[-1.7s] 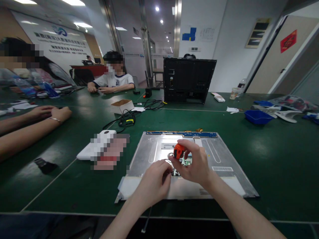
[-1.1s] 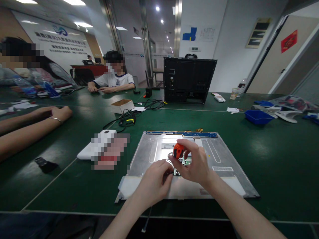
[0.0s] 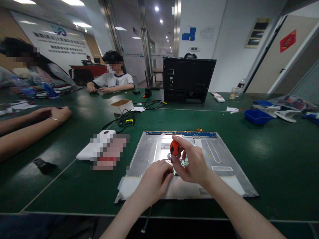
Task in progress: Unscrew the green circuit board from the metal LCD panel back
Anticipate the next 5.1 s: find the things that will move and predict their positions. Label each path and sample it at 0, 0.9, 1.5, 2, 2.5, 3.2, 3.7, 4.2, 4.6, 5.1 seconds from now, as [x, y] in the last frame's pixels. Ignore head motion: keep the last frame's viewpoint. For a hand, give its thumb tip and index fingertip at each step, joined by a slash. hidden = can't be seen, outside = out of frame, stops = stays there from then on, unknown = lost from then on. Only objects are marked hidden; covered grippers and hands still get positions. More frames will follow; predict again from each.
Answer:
orange and black screwdriver: [175, 149] [175, 151] [175, 151] [176, 150] [176, 151] [177, 151] [201, 131] [213, 131] stops
left hand: [170, 175]/[173, 176] [169, 174]/[173, 174] [170, 174]/[173, 175] [170, 175]/[172, 175] [170, 175]/[172, 176] [170, 176]/[173, 175] [173, 172]/[170, 172] [167, 146]/[170, 144] [171, 144]/[169, 147] [190, 150]/[190, 152]
right hand: [175, 158]/[172, 139] [171, 158]/[170, 141] [170, 158]/[170, 142] [172, 156]/[172, 140] [172, 157]/[173, 142] [173, 157]/[174, 141] [195, 131]/[208, 123] [212, 125]/[216, 130] [213, 128]/[215, 133] [215, 127]/[217, 133]

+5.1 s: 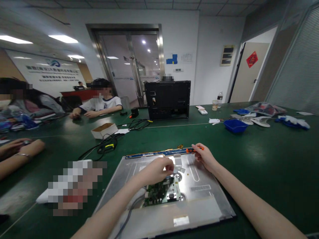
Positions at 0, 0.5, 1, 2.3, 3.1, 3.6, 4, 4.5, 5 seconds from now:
orange and black screwdriver: [191, 151] [190, 152] [191, 152] [197, 141] [184, 152] [180, 155] [180, 155] [179, 155] [177, 155]
left hand: [171, 172]/[171, 174] [175, 175]/[177, 178] [176, 176]/[178, 178] [176, 176]/[178, 178] [175, 176]/[178, 179] [175, 176]/[178, 180] [175, 176]/[178, 180] [174, 176]/[178, 179] [175, 175]/[181, 178]
right hand: [192, 144]/[197, 150] [191, 146]/[196, 151] [190, 147]/[195, 151] [194, 136]/[201, 137] [180, 151]/[183, 139] [175, 156]/[178, 144] [175, 156]/[178, 143] [174, 157]/[176, 145] [177, 159]/[173, 145]

